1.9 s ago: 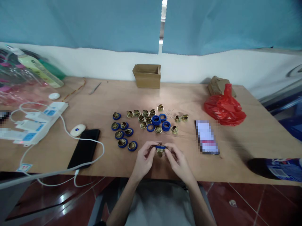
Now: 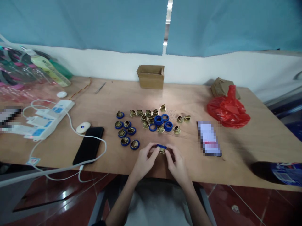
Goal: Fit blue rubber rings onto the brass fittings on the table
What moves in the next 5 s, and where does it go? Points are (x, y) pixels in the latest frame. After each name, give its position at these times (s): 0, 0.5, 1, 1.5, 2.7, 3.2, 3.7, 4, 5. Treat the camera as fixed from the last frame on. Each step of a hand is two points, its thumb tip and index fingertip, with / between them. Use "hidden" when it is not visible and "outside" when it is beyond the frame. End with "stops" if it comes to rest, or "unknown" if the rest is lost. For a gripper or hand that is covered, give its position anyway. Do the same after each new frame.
brass fitting with blue rubber ring: (161, 149) (160, 146) (160, 148) (162, 147) (153, 151) (150, 148) (151, 148) (152, 147) (156, 118)
left hand: (158, 148)/(161, 146) (160, 150)/(160, 140) (158, 148)/(161, 148) (161, 149)/(161, 153) (159, 150)/(156, 141) (157, 150)/(155, 141) (158, 150)/(154, 142) (157, 149)/(154, 142) (164, 120)/(160, 113)
right hand: (167, 151)/(163, 147) (166, 151)/(163, 149) (164, 154)/(162, 149) (167, 152)/(164, 147) (164, 154)/(158, 145) (178, 136)/(174, 131) (173, 118)/(173, 117) (172, 117)/(172, 118) (172, 116)/(171, 115)

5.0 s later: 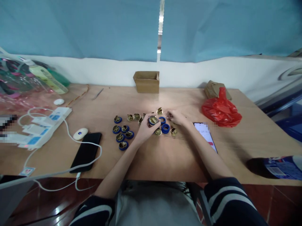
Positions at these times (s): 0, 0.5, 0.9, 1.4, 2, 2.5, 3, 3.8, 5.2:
brass fitting with blue rubber ring: (153, 121) (155, 128) (155, 129) (156, 131) (161, 125) (162, 126) (154, 126) (134, 125) (133, 123)
brass fitting: (130, 117) (130, 117) (130, 117) (130, 117) (130, 117) (130, 117) (130, 117) (130, 117) (159, 125)
left hand: (161, 122)/(156, 115) (164, 125)/(165, 127) (162, 124)/(164, 130) (164, 127)/(163, 134) (163, 126)/(163, 117) (166, 132)/(163, 122) (156, 120)/(161, 125) (138, 128)/(138, 122) (157, 125)/(160, 120)
right hand: (169, 118)/(168, 118) (164, 120)/(165, 121) (166, 121)/(165, 123) (164, 125)/(165, 130) (169, 119)/(169, 128) (169, 120)/(169, 129) (170, 120)/(171, 130) (169, 120)/(171, 130) (169, 122)/(168, 128)

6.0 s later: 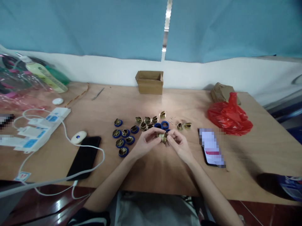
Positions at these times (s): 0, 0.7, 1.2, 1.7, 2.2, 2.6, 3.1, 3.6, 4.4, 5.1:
left hand: (162, 138)/(164, 133) (164, 141)/(166, 133) (166, 145)/(166, 134) (165, 141)/(166, 135) (164, 142)/(165, 135) (165, 143)/(165, 136) (160, 136)/(163, 132) stops
right hand: (167, 135)/(169, 141) (166, 135)/(168, 143) (166, 137)/(169, 143) (167, 137)/(169, 144) (168, 136)/(168, 144) (168, 136)/(169, 142) (167, 137)/(167, 138) (164, 142)/(162, 141) stops

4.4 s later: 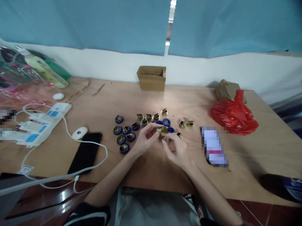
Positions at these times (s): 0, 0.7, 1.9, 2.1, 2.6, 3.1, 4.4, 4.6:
brass fitting: (163, 132) (163, 132) (163, 132) (162, 132) (152, 124) (130, 116) hidden hidden
left hand: (160, 132)/(162, 127) (160, 133)/(162, 127) (160, 133)/(162, 128) (159, 133)/(163, 128) (156, 128)/(154, 120) (131, 118)/(132, 116) (141, 118)/(142, 119) (140, 119)/(143, 118)
right hand: (164, 142)/(162, 137) (164, 141)/(162, 138) (164, 139)/(163, 137) (163, 140)/(162, 137) (170, 136)/(169, 132) (167, 135)/(165, 134) (194, 134)/(191, 131) (220, 146)/(221, 143)

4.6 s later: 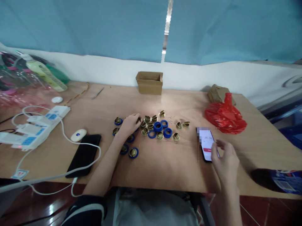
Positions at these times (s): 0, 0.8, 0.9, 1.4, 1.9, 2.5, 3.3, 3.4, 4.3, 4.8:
brass fitting: (139, 119) (138, 115) (139, 115) (151, 122) (153, 124) (156, 126) (158, 127) stops
blue rubber ring: (158, 125) (158, 125) (157, 125) (160, 126) (163, 126) (162, 128) stops
left hand: (139, 121)/(141, 120) (138, 119)/(141, 113) (139, 118)/(142, 112) (150, 125)/(154, 118) (154, 128)/(156, 120) (155, 130)/(159, 122) (156, 130)/(159, 123) (156, 130)/(159, 123) (158, 133)/(161, 123) (157, 131)/(156, 127)
right hand: (214, 144)/(215, 142) (163, 131)/(158, 125) (161, 130)/(157, 124) (161, 128)/(160, 126) (163, 132)/(162, 130) (163, 134)/(164, 121) (159, 136)/(159, 123) stops

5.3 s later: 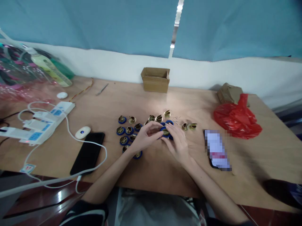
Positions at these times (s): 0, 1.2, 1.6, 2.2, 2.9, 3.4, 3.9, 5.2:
brass fitting: (166, 132) (165, 128) (164, 129) (165, 129) (166, 127) (163, 129) (153, 121) (160, 130)
left hand: (163, 133)/(163, 127) (163, 134)/(163, 123) (161, 134)/(164, 124) (161, 134)/(161, 130) (165, 137)/(163, 133) (164, 135)/(160, 127) (155, 123)/(154, 116) (166, 137)/(163, 126)
right hand: (164, 137)/(166, 125) (168, 134)/(166, 123) (167, 134)/(167, 125) (168, 135)/(170, 128) (171, 135)/(168, 131) (170, 136)/(167, 131) (173, 134)/(171, 129) (171, 135)/(170, 128)

